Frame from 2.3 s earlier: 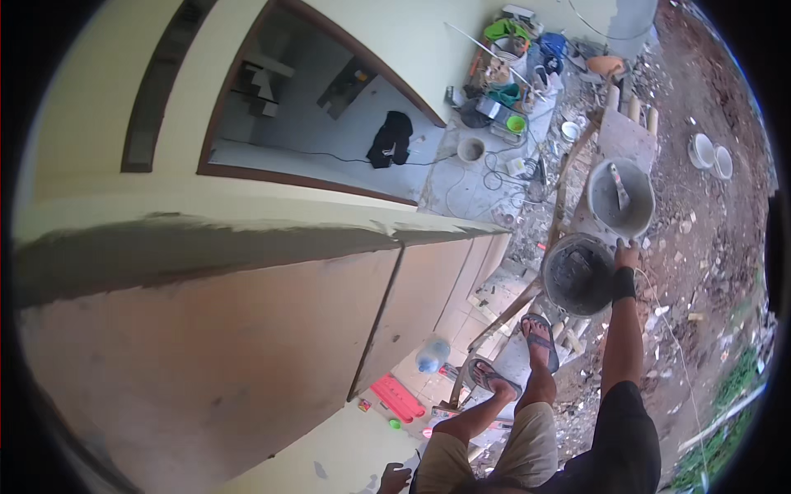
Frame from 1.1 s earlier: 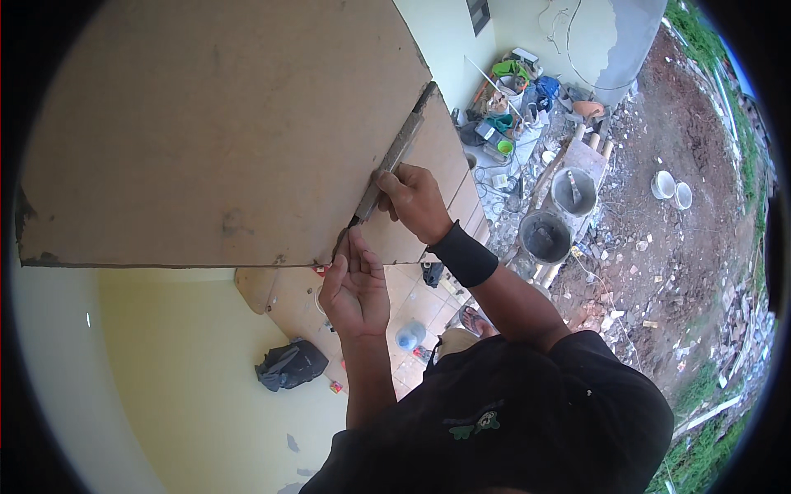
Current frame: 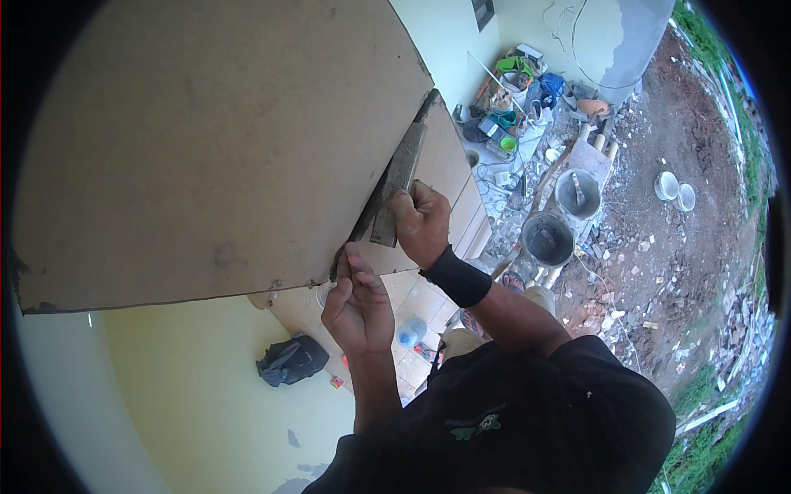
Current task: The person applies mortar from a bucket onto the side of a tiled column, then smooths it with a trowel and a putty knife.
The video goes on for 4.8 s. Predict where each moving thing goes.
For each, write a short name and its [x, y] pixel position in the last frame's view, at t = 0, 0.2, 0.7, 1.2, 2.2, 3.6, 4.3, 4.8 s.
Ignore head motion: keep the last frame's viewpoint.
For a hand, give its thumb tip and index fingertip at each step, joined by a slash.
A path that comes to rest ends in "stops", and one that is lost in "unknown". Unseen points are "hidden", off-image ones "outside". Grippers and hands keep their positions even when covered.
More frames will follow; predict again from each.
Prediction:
right hand: [398, 196]/[404, 212] [391, 189]/[392, 198] [394, 165]/[394, 174] [396, 165]/[394, 174] [409, 162]/[412, 167] [405, 163]/[422, 163] [400, 164]/[419, 159] [422, 159]/[436, 150]

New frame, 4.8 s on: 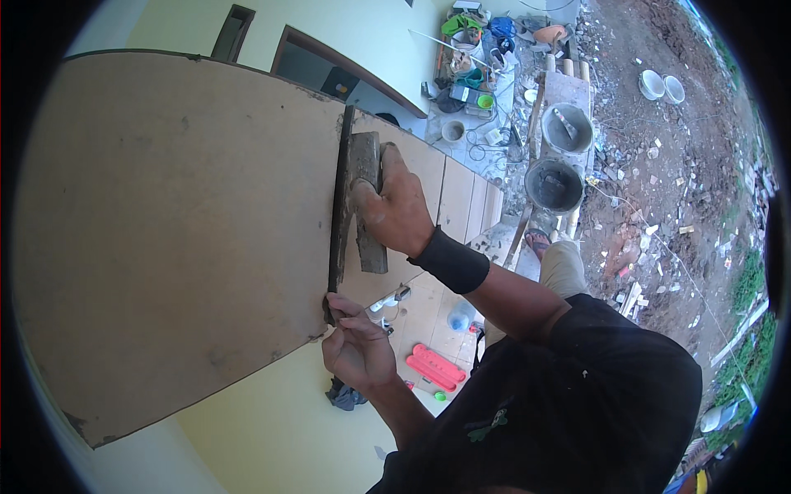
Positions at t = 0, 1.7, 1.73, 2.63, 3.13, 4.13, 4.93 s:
mortar-stained straight strip: [367, 203] [493, 142] [492, 143] [365, 216] [363, 209] [367, 208] [379, 197]
left hand: [337, 329]/[328, 296] [343, 329]/[330, 294] [343, 329]/[330, 294] [341, 331]/[328, 285] [343, 331]/[328, 287] [339, 306]/[329, 260] [327, 316]/[326, 258]
right hand: [364, 184]/[379, 166] [499, 152]/[495, 137] [498, 153]/[494, 138] [346, 213]/[353, 221] [345, 197]/[346, 206] [348, 190]/[345, 198] [382, 173]/[368, 170]

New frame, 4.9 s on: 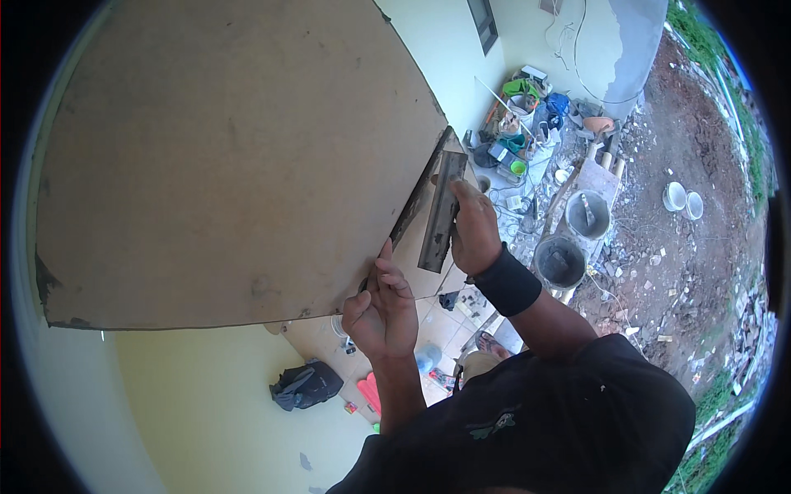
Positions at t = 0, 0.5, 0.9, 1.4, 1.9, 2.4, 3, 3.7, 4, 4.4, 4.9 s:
mortar-stained straight strip: [442, 211] [424, 203] [417, 204] [419, 203] [418, 205] [414, 206] [407, 223] [407, 217] [405, 219] [403, 221] [398, 229]
left hand: [363, 296]/[374, 246] [363, 296]/[376, 256] [370, 299]/[379, 259] [379, 300]/[379, 258] [386, 304]/[380, 258] [386, 302]/[379, 257] [369, 311]/[370, 273] unknown
right hand: [455, 192]/[440, 185] [432, 181]/[432, 190] [422, 182]/[429, 191] [423, 184]/[428, 193] [424, 182]/[426, 193] [424, 181]/[425, 191] [415, 200]/[417, 209] [417, 192]/[422, 203] [415, 194]/[420, 202] [417, 194]/[420, 201] [432, 194]/[435, 201]

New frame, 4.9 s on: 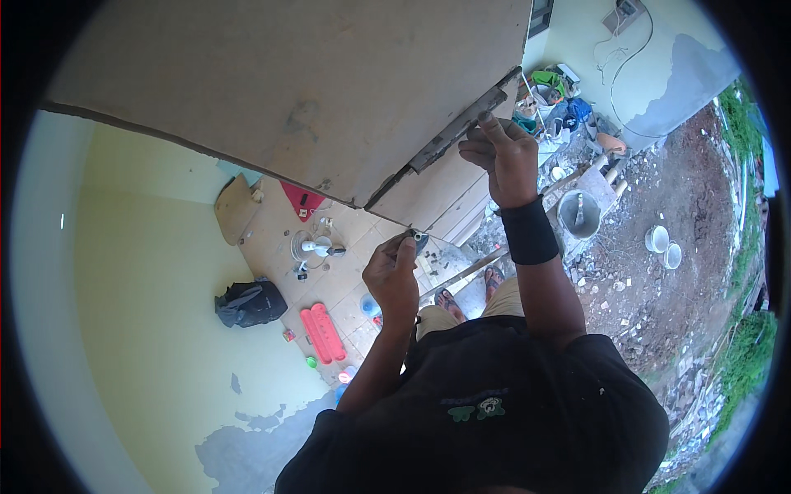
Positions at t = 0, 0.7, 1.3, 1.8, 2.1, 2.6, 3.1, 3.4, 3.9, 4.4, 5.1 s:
left hand: [411, 241]/[404, 233] [391, 212]/[374, 204] [393, 215]/[371, 207] [391, 298]/[382, 297] [400, 269]/[390, 261] [405, 281]/[399, 277] [401, 315]/[404, 318] [405, 312]/[407, 316] [420, 292]/[420, 290] [401, 326]/[402, 328] [405, 289]/[405, 284]
right hand: [486, 117]/[481, 126] [506, 201]/[500, 196] [516, 222]/[513, 218] [555, 279]/[559, 276] [514, 230]/[533, 197] [360, 182]/[418, 80] [489, 196]/[516, 153] [549, 276]/[564, 261] [551, 298]/[563, 289] [551, 302]/[561, 293] [546, 305]/[555, 300]

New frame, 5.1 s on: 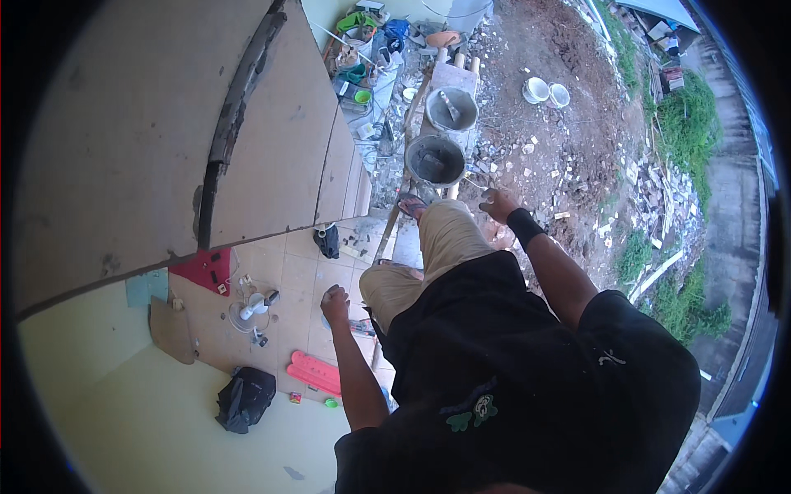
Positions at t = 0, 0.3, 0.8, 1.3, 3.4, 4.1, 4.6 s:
left hand: [341, 290]/[338, 285] [326, 269]/[298, 268] [277, 238]/[255, 247] [283, 254]/[264, 258] [260, 232]/[238, 246] [269, 214]/[248, 230] [270, 232]/[241, 247]
right hand: [480, 206]/[485, 195] [455, 194]/[457, 188] [408, 180]/[405, 174] [403, 177]/[404, 179] [385, 89]/[380, 92] [477, 227]/[477, 230] [450, 208]/[452, 207]

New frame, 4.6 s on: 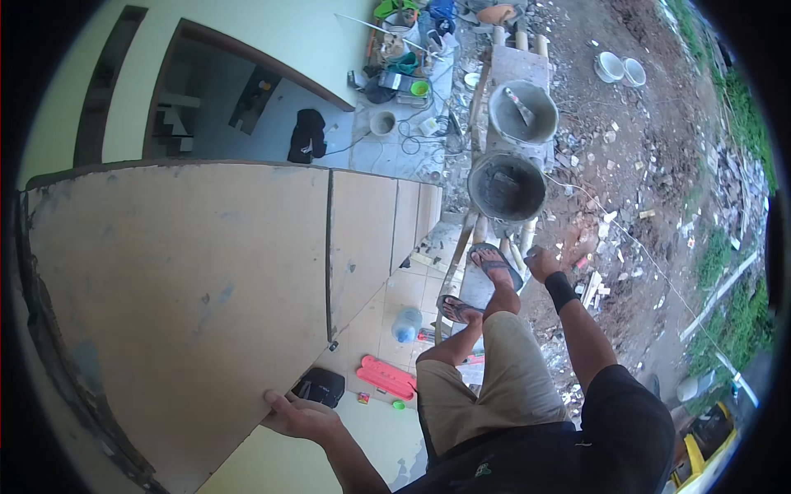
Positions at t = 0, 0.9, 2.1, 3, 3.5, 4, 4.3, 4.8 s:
wooden-handled trowel: [508, 232] [508, 232] [508, 232] [504, 231] [466, 240] [458, 213] [477, 192] [482, 181]
wide rectangular putty knife: [506, 182] [506, 182] [506, 182] [505, 184] [555, 170] [545, 179] [532, 188] [517, 198]
left hand: [260, 398]/[240, 394] [318, 392]/[278, 403] [469, 269]/[465, 259] [523, 245]/[519, 250] [464, 269]/[456, 269] [445, 263]/[439, 246] [462, 217]/[460, 211] [465, 191]/[467, 184]
right hand: [525, 259]/[529, 254] [428, 223]/[422, 211] [517, 180]/[521, 175] [506, 185]/[510, 179] [564, 169]/[562, 165] [554, 178]/[549, 171] [541, 185]/[535, 175] [526, 195]/[520, 189]

